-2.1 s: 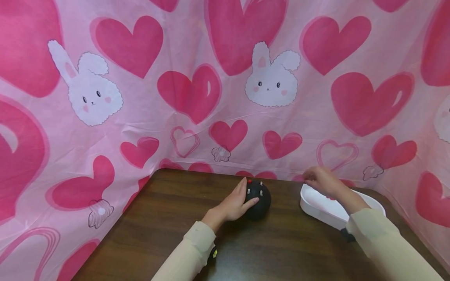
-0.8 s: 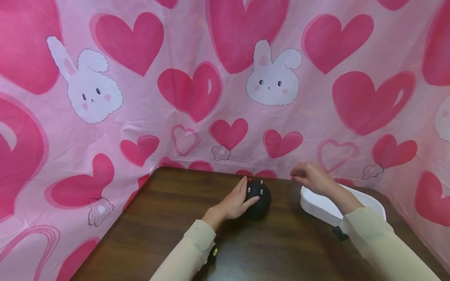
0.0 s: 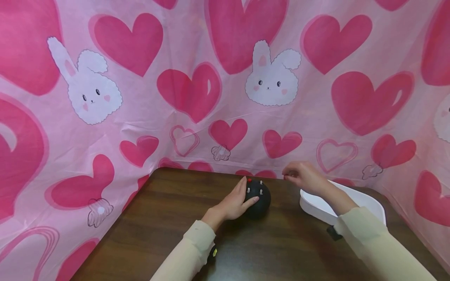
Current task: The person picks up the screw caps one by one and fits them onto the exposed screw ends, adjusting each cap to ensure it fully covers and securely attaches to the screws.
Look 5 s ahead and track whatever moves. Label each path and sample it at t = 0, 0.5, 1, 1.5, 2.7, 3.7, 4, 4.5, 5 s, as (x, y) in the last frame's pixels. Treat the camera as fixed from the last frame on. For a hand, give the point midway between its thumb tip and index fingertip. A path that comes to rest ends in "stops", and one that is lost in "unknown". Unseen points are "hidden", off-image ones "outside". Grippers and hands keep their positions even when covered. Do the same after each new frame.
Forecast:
small red screw cap: (285, 178) (279, 177) (277, 177) (273, 177) (264, 179) (258, 180) (256, 181) (254, 182) (251, 183)
right hand: (284, 179) (278, 179) (275, 179) (272, 178) (263, 181) (258, 183) (255, 183) (253, 186) (251, 187)

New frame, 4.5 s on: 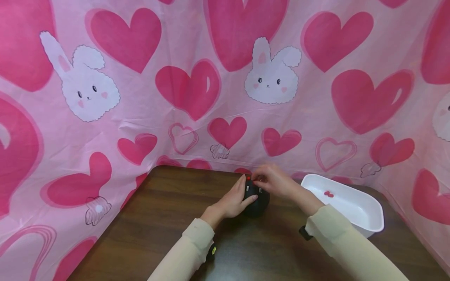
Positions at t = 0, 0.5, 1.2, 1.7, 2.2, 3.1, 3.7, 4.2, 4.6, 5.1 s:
right hand: (252, 185) (250, 185) (248, 187) (246, 188) (245, 189) (245, 191) (245, 190) (250, 189) (255, 187) (260, 184)

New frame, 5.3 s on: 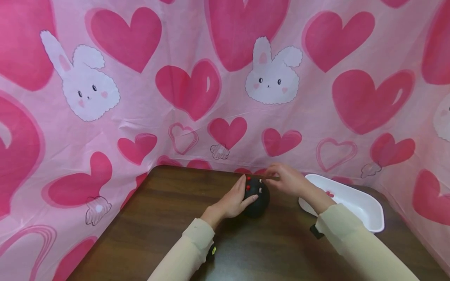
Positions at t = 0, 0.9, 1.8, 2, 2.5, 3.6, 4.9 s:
right hand: (266, 182) (279, 182) (293, 180) (296, 180) (304, 182) (315, 187) (323, 192)

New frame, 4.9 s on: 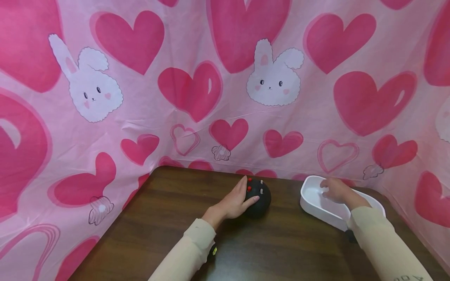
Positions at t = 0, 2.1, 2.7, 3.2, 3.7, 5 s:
right hand: (325, 194) (330, 197) (330, 200) (329, 201) (329, 202) (318, 191)

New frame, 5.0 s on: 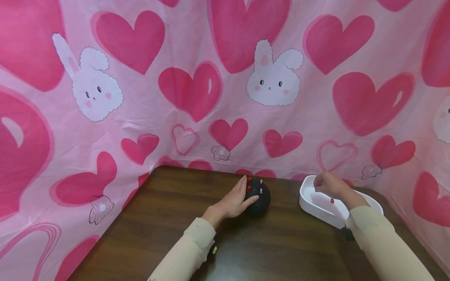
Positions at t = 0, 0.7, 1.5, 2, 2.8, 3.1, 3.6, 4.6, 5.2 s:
small red screw cap: hidden hidden (294, 180) (291, 179) (285, 178) (283, 177) (282, 178) (271, 175) (262, 177)
right hand: (317, 190) (308, 187) (295, 182) (291, 180) (285, 180) (283, 179) (282, 179) (270, 178) (262, 179)

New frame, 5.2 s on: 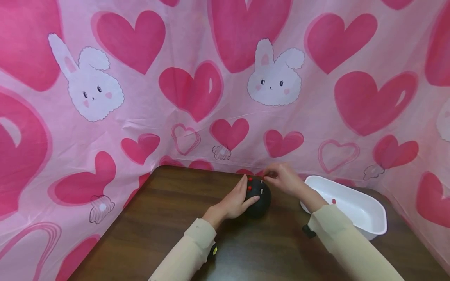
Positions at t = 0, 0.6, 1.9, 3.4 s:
right hand: (263, 179) (262, 180) (264, 181) (331, 197)

